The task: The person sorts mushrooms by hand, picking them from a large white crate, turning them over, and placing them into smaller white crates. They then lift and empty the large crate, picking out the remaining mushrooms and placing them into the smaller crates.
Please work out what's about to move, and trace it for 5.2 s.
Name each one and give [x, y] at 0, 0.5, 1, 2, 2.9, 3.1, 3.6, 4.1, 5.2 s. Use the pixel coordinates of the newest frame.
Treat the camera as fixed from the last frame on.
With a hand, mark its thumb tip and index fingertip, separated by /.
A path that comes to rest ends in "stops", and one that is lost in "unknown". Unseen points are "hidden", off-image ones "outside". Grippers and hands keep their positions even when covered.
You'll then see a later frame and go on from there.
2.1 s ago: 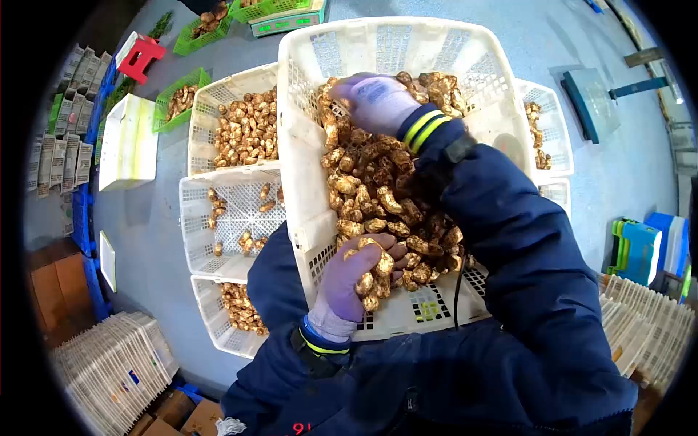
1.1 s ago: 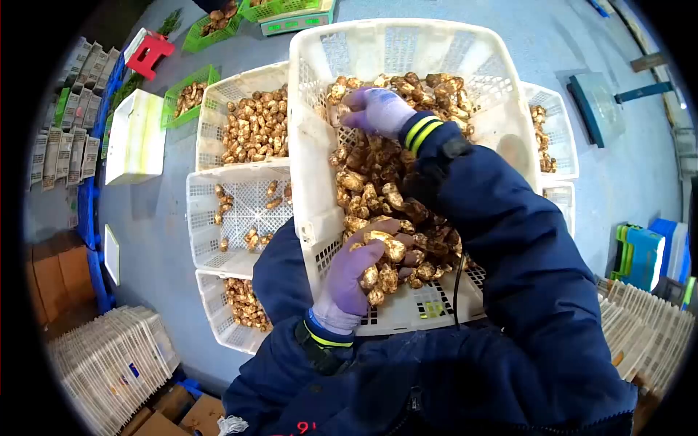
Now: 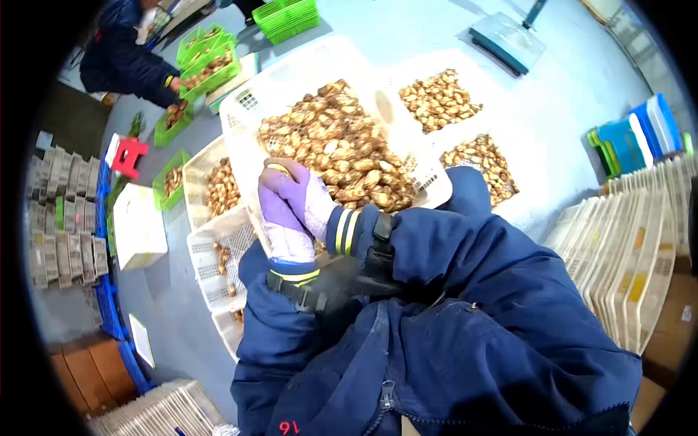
large white crate full of mushrooms: [333, 144] [333, 144] [333, 144] [333, 144] [333, 144] [333, 144] [333, 144] [333, 144] [327, 160]
large handful of mushrooms: [327, 164] [374, 126] [462, 67] hidden hidden hidden hidden hidden hidden
pair of pale mushrooms: hidden hidden hidden hidden hidden hidden [357, 150] [337, 148] hidden
left hand: [277, 181]/[290, 165] [313, 129]/[296, 105] [239, 150]/[235, 134] [300, 150]/[295, 138] [317, 141]/[316, 138] [326, 136]/[320, 131] [359, 146]/[358, 146] [334, 131]/[350, 125] [237, 259]/[236, 247]
right hand: [269, 176]/[268, 166] [405, 99]/[377, 96] [478, 41]/[471, 30] [434, 74]/[428, 70] [435, 76]/[429, 72] [436, 74]/[429, 71] [438, 73]/[432, 69] [449, 69]/[437, 60] [358, 100]/[358, 78]

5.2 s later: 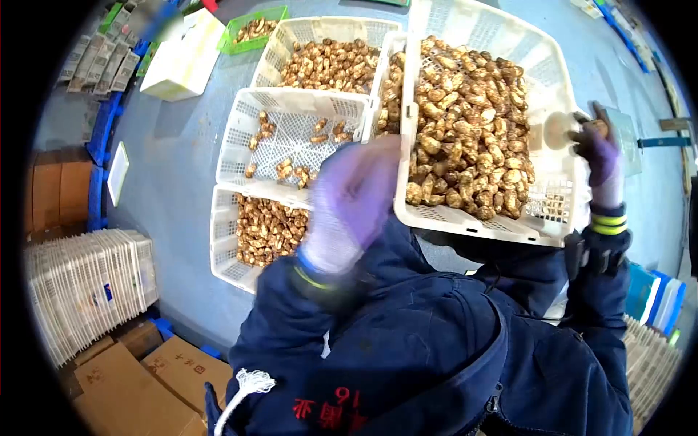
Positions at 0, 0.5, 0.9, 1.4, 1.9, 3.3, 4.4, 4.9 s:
large white crate full of mushrooms: [480, 125] [485, 126] [483, 124] [476, 119] [476, 117] [537, 203] hidden hidden
white crate with a few mushrooms: [292, 144] [292, 144] [292, 144] [275, 142] [268, 76] [489, 219] [552, 251] [568, 252]
left hand: [391, 167]/[392, 149] [337, 209]/[344, 210] [337, 195]/[342, 194] [308, 190]/[313, 181] [285, 169]/[285, 160] outside [462, 267]/[474, 245] [552, 275]/[574, 265]
right hand: [587, 128]/[587, 106] [550, 112]/[550, 94] [542, 118]/[541, 102] [540, 118]/[537, 99] [547, 132]/[543, 109] [635, 298]/[626, 266] [618, 306]/[627, 272] [618, 305]/[632, 274]

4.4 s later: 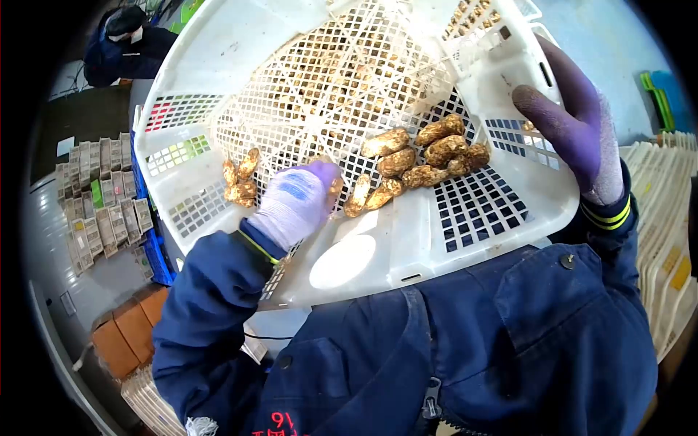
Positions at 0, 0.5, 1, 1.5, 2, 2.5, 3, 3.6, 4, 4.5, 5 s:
white crate with a few mushrooms: [349, 125] [377, 106] [387, 94] [399, 96] [381, 73] [362, 107] [353, 108] [361, 102] [412, 64] [368, 81] [308, 123]
handful of plump mushrooms: hidden hidden hidden [422, 91] [335, 87] [255, 96] [379, 103] [324, 127] outside hidden hidden
left hand: [327, 195]/[328, 171] [375, 143]/[401, 109] [441, 137]/[457, 110] [438, 128]/[451, 91] [473, 163]/[485, 144] [254, 80]/[278, 53] [392, 114]/[365, 102] [342, 145]/[343, 121] unknown
right hand: [522, 92]/[514, 38] [517, 89]/[514, 32] [527, 85]/[515, 28] [531, 90]/[521, 35] [521, 85]/[516, 25] [519, 73]/[509, 25] [517, 71]/[502, 24] [514, 58]/[497, 15] [553, 22]/outside [527, 46]/outside outside

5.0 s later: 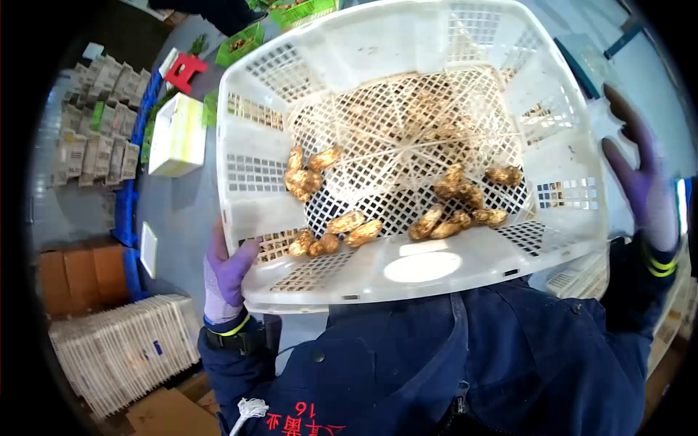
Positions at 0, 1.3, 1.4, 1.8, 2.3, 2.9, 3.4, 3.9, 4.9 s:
white crate with a few mushrooms: [406, 150] [366, 162] [365, 163] [365, 160] [360, 160] [361, 153] [379, 149] stops
small bunch of long mushrooms: hidden hidden hidden hidden hidden [336, 181] [320, 163] [289, 195] [347, 198]
single brown mushroom: hidden [299, 236] [299, 236] [299, 236] [303, 212] [309, 181] [287, 165] [230, 170] [270, 160]
left hand: [252, 243]/[240, 207] [248, 234]/[242, 204] [248, 235]/[243, 205] [245, 234]/[239, 202] [242, 228]/[240, 196] [239, 223]/[239, 191] [232, 206]/[196, 173] [211, 178]/[242, 171] [258, 163]/[288, 146]
right hand: [608, 141]/[603, 89] [332, 234]/[325, 221] [330, 225]/[324, 215] [318, 206]/[311, 204] [304, 229]/[297, 220] [311, 169]/[301, 171] [299, 161]/[282, 163] [235, 174]/[219, 156] [327, 163]/[276, 135]

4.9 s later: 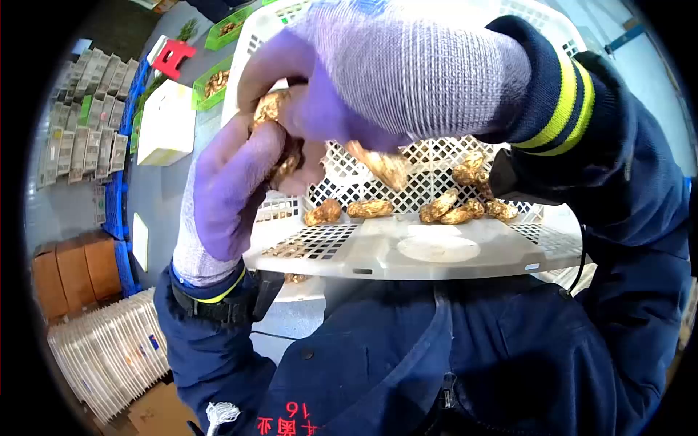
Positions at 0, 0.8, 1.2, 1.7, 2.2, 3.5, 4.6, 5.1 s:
white crate with a few mushrooms: [412, 158] [412, 158] [425, 137] [418, 132] [417, 131] [420, 130] [446, 134] [439, 131]
single brown mushroom: [277, 125] [170, 249] hidden hidden hidden hidden hidden hidden
handful of brown mushrooms: hidden hidden hidden [339, 214] [371, 210] [325, 101] [503, 171] [503, 118]
left hand: [265, 125]/[298, 111] [171, 250]/[174, 239] [168, 201]/[166, 177] [339, 227]/[327, 209] [378, 219]/[369, 203] [334, 106]/[312, 92] [502, 171]/[510, 157] [519, 145]/[506, 128]
right hand: [358, 121]/[294, 86] [603, 21]/[598, 19] [608, 91]/[592, 57] [610, 75]/[595, 52] [612, 87]/[593, 53] [616, 104]/[600, 71] [625, 120]/[617, 84] [612, 116]/[610, 80]

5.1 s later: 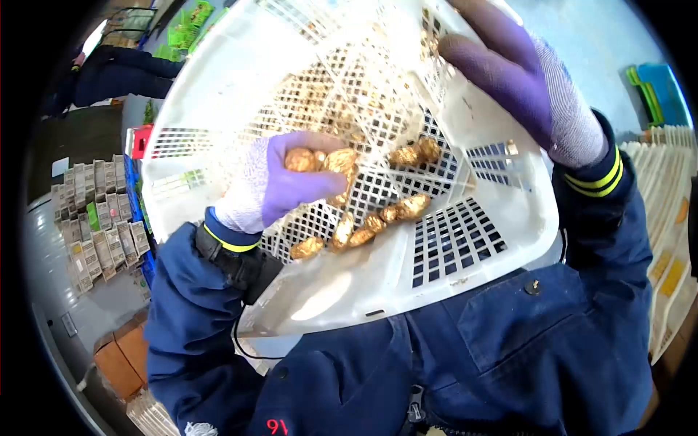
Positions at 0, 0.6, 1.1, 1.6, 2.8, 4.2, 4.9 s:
large white crate full of mushrooms: hidden hidden [332, 117] [332, 117] [332, 117] [330, 115] [332, 93]
white crate with a few mushrooms: [340, 150] [333, 156] [295, 159] [317, 160] [216, 237] [267, 249] [267, 249]
cream crate of small mushrooms: hidden hidden hidden hidden [180, 184] [246, 171] [264, 186]
handful of brown mushrooms: [316, 162] [272, 145] [113, 176] [130, 255] hidden hidden hidden
left hand: [337, 187]/[341, 157] [282, 150]/[289, 126] [99, 160]/[102, 157] [110, 242]/[118, 225] [232, 283]/[235, 280] [283, 197]/[276, 198] [260, 196]/[252, 198]
right hand: [455, 59]/outside [450, 42]/outside [439, 18]/outside [437, 47]/[428, 49] [205, 131]/[204, 113] [372, 85]/[371, 51] [392, 83]/[394, 47]

